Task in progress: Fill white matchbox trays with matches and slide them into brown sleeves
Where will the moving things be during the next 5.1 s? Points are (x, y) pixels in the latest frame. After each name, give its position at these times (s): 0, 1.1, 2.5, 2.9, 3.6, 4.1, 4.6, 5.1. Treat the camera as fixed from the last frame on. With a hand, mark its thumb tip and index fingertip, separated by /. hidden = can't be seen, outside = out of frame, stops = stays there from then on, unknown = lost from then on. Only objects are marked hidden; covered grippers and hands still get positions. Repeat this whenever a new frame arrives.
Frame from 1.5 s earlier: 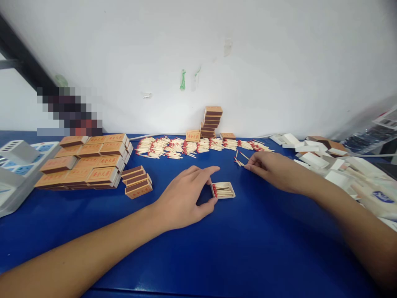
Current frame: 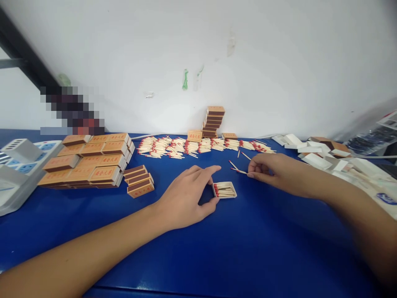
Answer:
small bunch of red-tipped matches: (239, 171) (225, 186) hidden hidden hidden hidden hidden hidden
small bunch of red-tipped matches: hidden (242, 153) (242, 153) (242, 153) (240, 151) (235, 164) (225, 184) hidden
left hand: (216, 197)/(223, 169) (217, 195)/(224, 167) (216, 196)/(224, 168) (216, 196)/(223, 168) (217, 196)/(223, 168) (215, 195)/(222, 167) (216, 195)/(222, 169) (217, 195)/(221, 187)
right hand: (248, 173)/(253, 176) (231, 183)/(232, 187) (238, 168)/(243, 173) (242, 161)/(245, 166) (238, 153)/(246, 159) (239, 163)/(242, 167) (231, 180)/(231, 183) (230, 181)/(230, 185)

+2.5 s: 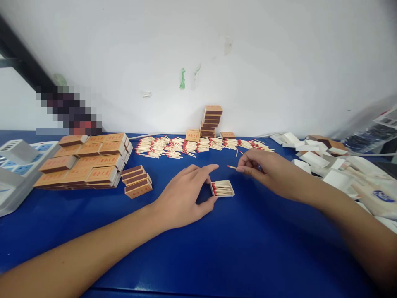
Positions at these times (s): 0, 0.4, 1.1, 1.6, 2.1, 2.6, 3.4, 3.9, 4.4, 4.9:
small bunch of red-tipped matches: (238, 152) (238, 152) (239, 151) (232, 164) (223, 185) hidden hidden hidden hidden hidden
left hand: (214, 196)/(222, 168) (214, 196)/(221, 168) (215, 197)/(221, 168) (213, 195)/(220, 167) (214, 195)/(220, 169) (215, 195)/(219, 187) (214, 195)/(220, 179) (214, 195)/(219, 187) (214, 195)/(221, 176) (218, 198)/(217, 186)
right hand: (236, 168)/(242, 172) (240, 161)/(243, 166) (237, 153)/(244, 159) (237, 163)/(240, 167) (229, 180)/(230, 183) (228, 181)/(229, 185) (230, 186)/(232, 190) (222, 187)/(222, 191) (221, 190)/(219, 194) (226, 174)/(226, 178)

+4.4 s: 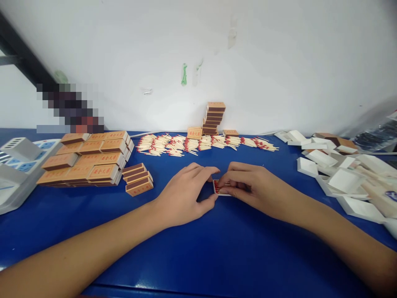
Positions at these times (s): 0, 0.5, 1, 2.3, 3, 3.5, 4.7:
left hand: (215, 194)/(222, 174) (219, 197)/(219, 184) (218, 197)/(219, 187) (214, 191)/(218, 182) (216, 195)/(219, 186) stops
right hand: (223, 188)/(220, 193) (228, 172)/(228, 176) (234, 150)/(236, 153) (231, 166)/(227, 168) (238, 152)/(233, 151) (234, 147)/(236, 151) (240, 156)/(243, 162)

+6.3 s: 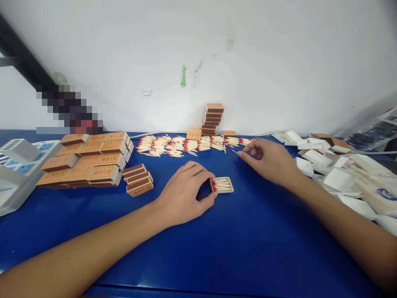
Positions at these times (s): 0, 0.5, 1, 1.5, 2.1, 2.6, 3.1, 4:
right hand: (240, 154)/(246, 155) (228, 150)/(236, 155) (235, 150)/(237, 150) (236, 152)/(246, 153) (242, 154)/(245, 161) (235, 153)/(239, 158) (237, 152)/(243, 152) (235, 153)/(239, 154)

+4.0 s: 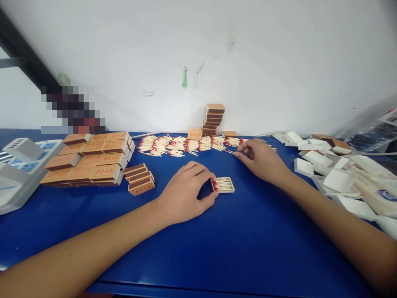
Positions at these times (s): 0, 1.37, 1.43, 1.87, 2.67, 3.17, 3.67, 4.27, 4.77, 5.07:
white matchbox tray: (223, 185) (217, 178) (217, 178) (219, 180) (218, 177) (221, 169) (218, 183) (219, 186) (219, 180) (219, 180)
brown matchbox sleeve: (142, 187) (142, 187) (142, 187) (142, 187) (151, 185) (182, 182) (193, 181) stops
small bunch of red-tipped matches: (231, 152) (219, 175) (219, 176) hidden hidden hidden hidden hidden hidden hidden
left hand: (217, 191)/(218, 183) (212, 185)/(213, 177) (212, 185)/(213, 177) (213, 187)/(214, 179) (156, 190)/(158, 183) (192, 192)/(184, 173) (195, 192)/(196, 178) (197, 192)/(200, 174) (197, 189)/(199, 173) (198, 192)/(201, 176)
right hand: (235, 153)/(239, 154) (228, 171)/(229, 175) (228, 172)/(228, 176) (226, 177)/(224, 178) (224, 186)/(222, 178) (228, 178)/(225, 168) (225, 191)/(215, 177) (228, 191)/(213, 177) (225, 186)/(214, 173) (225, 186)/(215, 173)

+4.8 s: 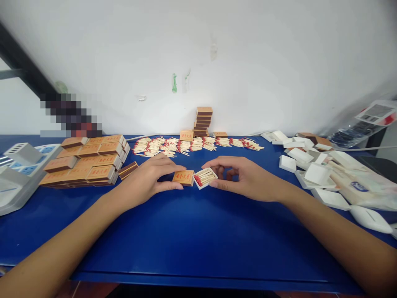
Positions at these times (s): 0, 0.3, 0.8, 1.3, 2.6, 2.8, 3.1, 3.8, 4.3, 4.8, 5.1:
white matchbox tray: (205, 178) (206, 178) (203, 174) (201, 169) hidden hidden hidden hidden hidden hidden hidden
brown matchbox sleeve: (184, 178) (185, 180) (186, 177) (187, 172) (76, 143) (79, 153) (83, 153) (88, 145) stops
brown matchbox sleeve: (133, 178) (133, 178) (133, 178) (133, 178) (133, 178) (133, 178) (133, 178) (160, 169) (160, 169) hidden hidden
white matchbox tray: (287, 164) (287, 164) (287, 164) (287, 164) (287, 164) (287, 164) (287, 164) (287, 164) (287, 164) (278, 163) (259, 154)
left hand: (185, 187)/(188, 172) (186, 189)/(190, 175) (188, 191)/(188, 175) (189, 185)/(187, 167) (79, 160)/(77, 152) (73, 160)/(76, 161) (82, 153)/(83, 149) (162, 171)/(156, 170) (168, 174)/(169, 163) (184, 176)/(184, 179) (187, 181)/(186, 179)
right hand: (210, 182)/(202, 172) (210, 183)/(202, 172) (205, 181)/(202, 172) (202, 181)/(197, 155) (208, 173)/(210, 136) (208, 174)/(206, 141) (208, 174)/(201, 149) (218, 163)/(215, 167) (276, 158)/(279, 151) (273, 159)/(278, 163) (268, 160)/(268, 164)

